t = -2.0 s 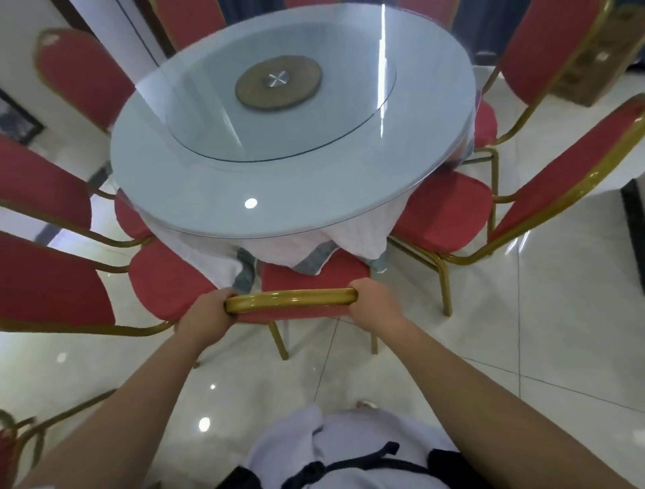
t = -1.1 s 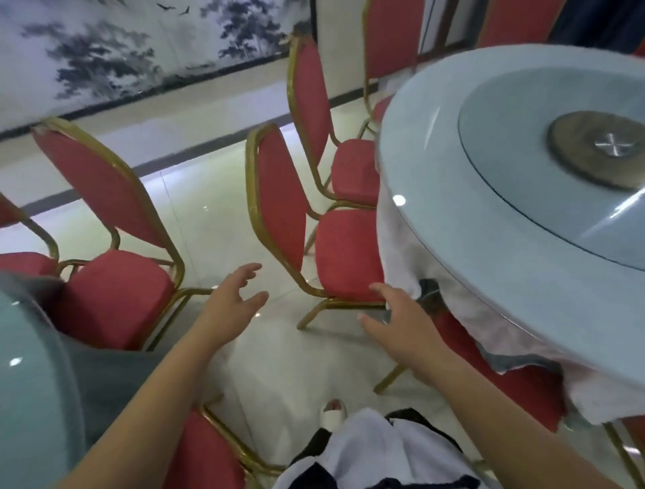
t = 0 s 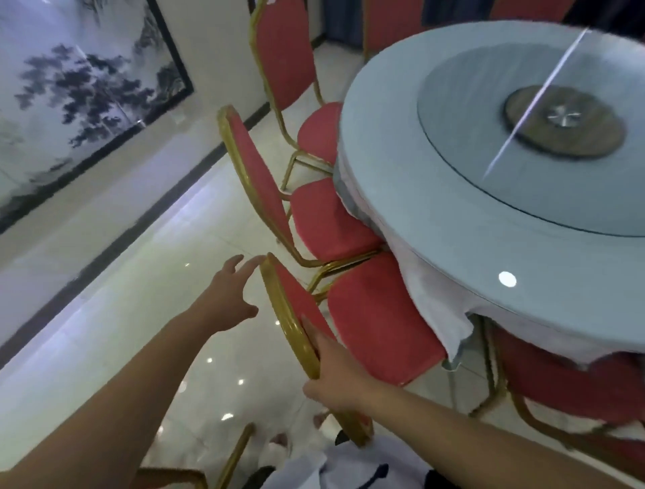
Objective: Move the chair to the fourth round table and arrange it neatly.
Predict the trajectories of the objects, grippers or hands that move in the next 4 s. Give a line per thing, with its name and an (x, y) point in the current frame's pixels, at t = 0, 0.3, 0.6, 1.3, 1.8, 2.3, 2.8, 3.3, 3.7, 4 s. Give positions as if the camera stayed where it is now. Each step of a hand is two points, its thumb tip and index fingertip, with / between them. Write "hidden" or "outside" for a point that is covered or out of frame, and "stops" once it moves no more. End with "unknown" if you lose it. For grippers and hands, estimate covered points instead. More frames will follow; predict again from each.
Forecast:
red banquet chair with gold frame: (343, 323) (357, 322) (382, 342) (397, 324) (385, 333) (393, 311) (391, 321) (382, 317) stops
red banquet chair with gold frame: (297, 207) (297, 207) (297, 207) (297, 207) (297, 207) (297, 207) (297, 207) (297, 207) (297, 207) (286, 178)
left hand: (255, 312)/(262, 256) (268, 300)/(276, 278) (299, 349)/(305, 338) (331, 311)/(346, 319) (323, 320)/(344, 326) (334, 296)/(354, 298) (325, 312)/(348, 306) (273, 284)/(283, 259) (222, 191)/(221, 162) (200, 140)/(205, 109)
right hand: (302, 388)/(303, 313) (324, 400)/(311, 358) (387, 455)/(378, 420) (451, 403)/(443, 388) (454, 417)/(436, 398) (459, 381)/(444, 362) (444, 397)/(435, 377) (362, 274)/(366, 264) (268, 203)/(291, 185) (233, 165)/(259, 153)

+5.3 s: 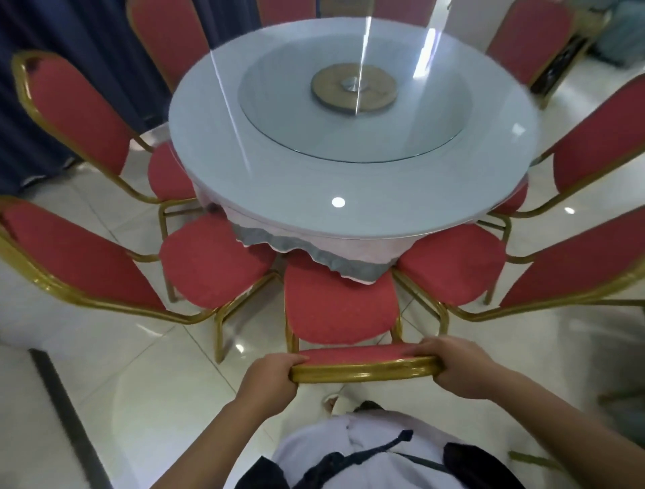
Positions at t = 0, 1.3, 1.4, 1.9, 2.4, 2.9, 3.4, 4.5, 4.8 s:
red banquet chair with gold frame: (161, 267) (161, 267) (161, 267) (161, 267) (161, 267) (151, 256) (169, 251) (195, 246) (191, 251)
left hand: (288, 376)/(313, 355) (293, 373)/(318, 359) (289, 383)/(312, 360) (187, 343)/(195, 327) outside outside (26, 201)/(41, 188) (35, 186)/(40, 189) (32, 187)/(38, 194)
right hand: (441, 367)/(397, 353) (443, 368)/(410, 360) (424, 382)/(402, 365) (261, 317)/(258, 304) (69, 329)/(86, 303) (22, 275)/(35, 260) (37, 249)/(52, 225) (70, 236)/(73, 234) (70, 238)/(74, 238)

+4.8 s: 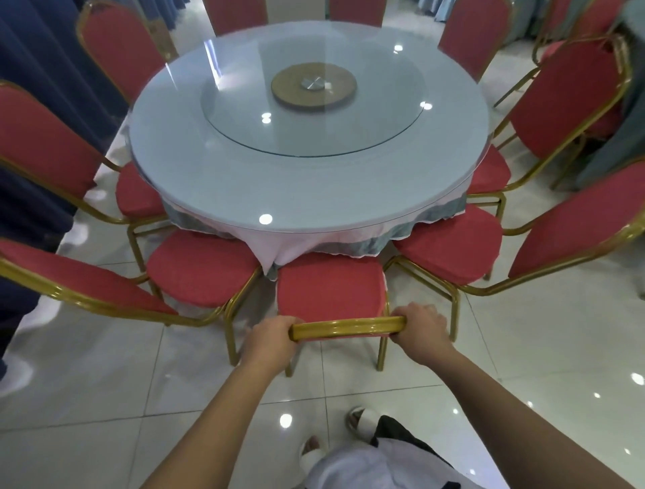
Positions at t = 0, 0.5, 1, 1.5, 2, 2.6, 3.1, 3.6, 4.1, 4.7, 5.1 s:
red banquet chair with gold frame: (534, 131) (534, 131) (534, 131) (534, 131) (534, 131) (534, 131) (534, 131) (534, 131) (534, 131) (528, 128) (513, 129)
red banquet chair with gold frame: (499, 244) (499, 244) (499, 244) (499, 244) (505, 236) (475, 243) (467, 244) (470, 269) stops
red banquet chair with gold frame: (335, 305) (338, 312) (322, 312) stops
left hand: (295, 332)/(310, 331) (313, 339)/(328, 332) (508, 306)/(500, 283) outside/(607, 231) (628, 231)/(628, 193) (598, 234)/(620, 208) (609, 238)/(601, 220) outside outside (639, 67)/(604, 55) (630, 59)/(601, 46)
right hand: (394, 327)/(390, 327) (406, 327)/(402, 322) (535, 319)/(528, 296) outside outside outside outside/(637, 185) outside outside (644, 38)/(627, 23) (598, 36)/(590, 43)

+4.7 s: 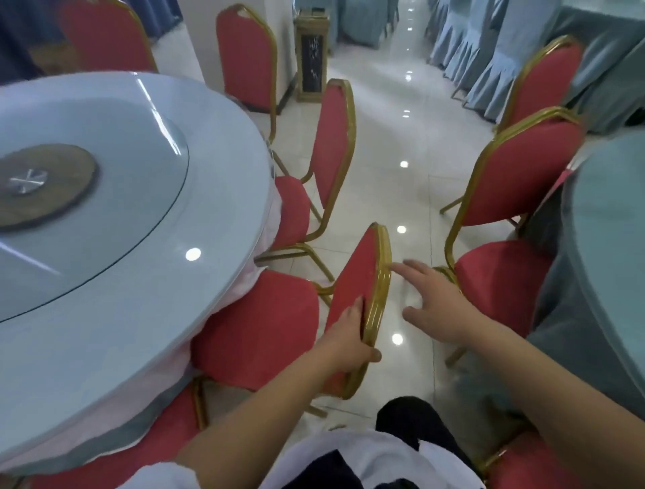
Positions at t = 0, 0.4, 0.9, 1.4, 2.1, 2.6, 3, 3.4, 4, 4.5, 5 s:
red banquet chair with gold frame: (317, 171) (317, 171) (317, 171) (317, 171) (317, 171) (317, 171) (319, 157) (330, 157) (323, 184) stops
red banquet chair with gold frame: (312, 328) (309, 312) (313, 318) (295, 316) (287, 319) (287, 319) (287, 319) (287, 319) (287, 319) (297, 312) (308, 321)
left hand: (387, 358)/(367, 293) (386, 329)/(367, 273) (390, 350)/(382, 311) (374, 351)/(370, 324) (363, 224)/(351, 221) (376, 136)/(345, 132) (361, 141)/(343, 127) (380, 130)/(360, 114) (411, 179)/(360, 185) (385, 320)/(374, 300) (389, 357)/(378, 330)
right hand: (402, 310)/(387, 262) (384, 246)/(372, 253) (405, 254)/(400, 257) (390, 257)/(376, 261) (367, 179)/(358, 178) (352, 99)/(361, 102) (347, 104)/(341, 95) (363, 97)/(356, 85) (384, 172)/(355, 174) (388, 232)/(395, 230) (406, 257)/(407, 264)

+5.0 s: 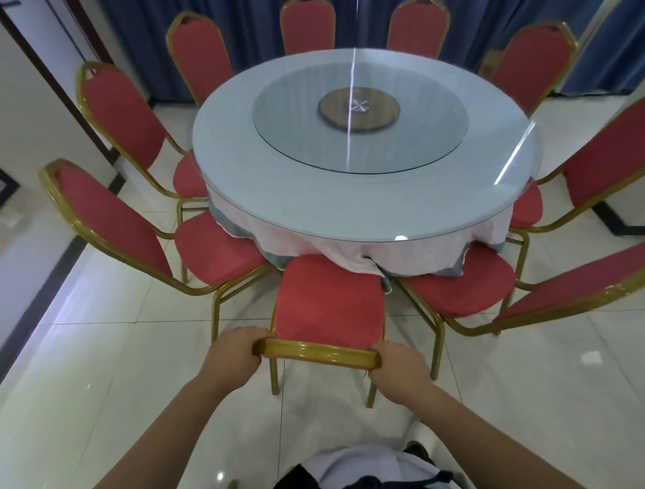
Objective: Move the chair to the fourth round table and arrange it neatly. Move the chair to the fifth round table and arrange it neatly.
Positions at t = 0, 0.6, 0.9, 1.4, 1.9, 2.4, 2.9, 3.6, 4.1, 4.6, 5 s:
red banquet chair with gold frame: (328, 323) (334, 324) (326, 319) (313, 328) stops
left hand: (254, 352)/(279, 340) (255, 353)/(281, 344) (255, 355)/(277, 328) (205, 291)/(216, 280) (190, 263)/(207, 256) (135, 345)/(143, 345) outside outside outside outside outside
right hand: (377, 367)/(368, 370) (371, 378)/(369, 372) (293, 326)/(291, 322) (244, 273)/(245, 275) (216, 257)/(240, 255) (86, 406)/(121, 417) outside outside outside outside outside

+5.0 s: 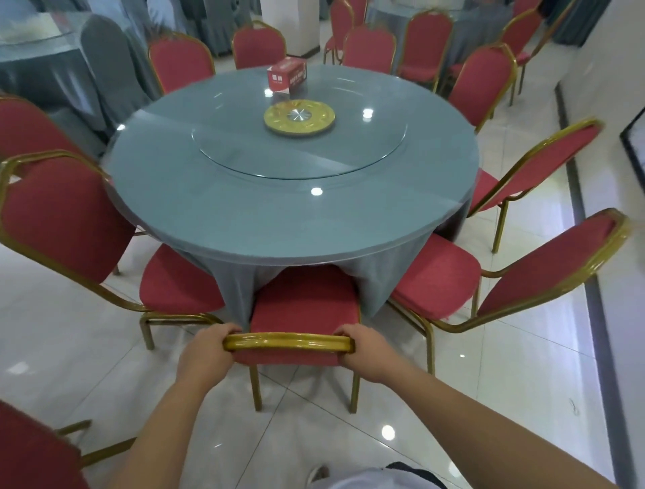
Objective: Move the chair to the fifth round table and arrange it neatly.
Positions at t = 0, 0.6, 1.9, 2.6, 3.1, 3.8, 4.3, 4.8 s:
red banquet chair with gold frame: (300, 325) (303, 343) stops
red banquet chair with gold frame: (479, 282) (479, 282) (500, 268) (502, 251) (518, 245) (518, 244) (524, 245) (553, 235)
left hand: (228, 350)/(246, 332) (424, 384)/(440, 355) (578, 282)/(574, 253) (585, 268)/(576, 252) (590, 260)/(593, 251) (574, 267)/(574, 260) (567, 270)/(566, 266) (579, 279)/(552, 260)
right hand: (338, 359)/(332, 340) (477, 380)/(468, 354) (622, 228)/(601, 204) (605, 217)/(583, 206) (618, 214)/(618, 207) (604, 213)/(606, 212) (605, 213)/(601, 219) (623, 233)/(597, 228)

